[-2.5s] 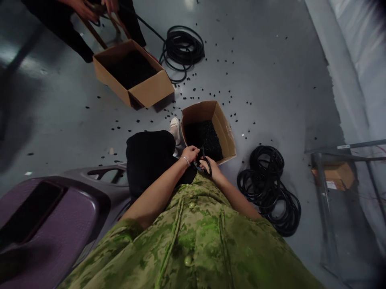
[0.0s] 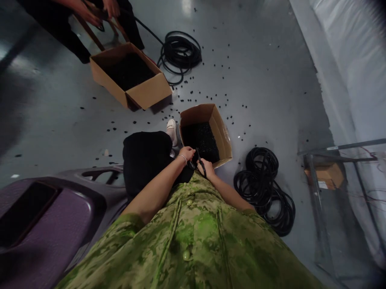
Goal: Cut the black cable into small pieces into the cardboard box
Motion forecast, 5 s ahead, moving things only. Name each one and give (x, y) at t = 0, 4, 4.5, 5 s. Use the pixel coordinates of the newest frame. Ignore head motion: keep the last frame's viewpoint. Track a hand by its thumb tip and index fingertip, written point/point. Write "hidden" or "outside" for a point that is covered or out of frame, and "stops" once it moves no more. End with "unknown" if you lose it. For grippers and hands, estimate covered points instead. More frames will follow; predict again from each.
black scissors: (200, 163) (211, 164) stops
right hand: (198, 164)/(196, 163) (207, 160)/(207, 161) stops

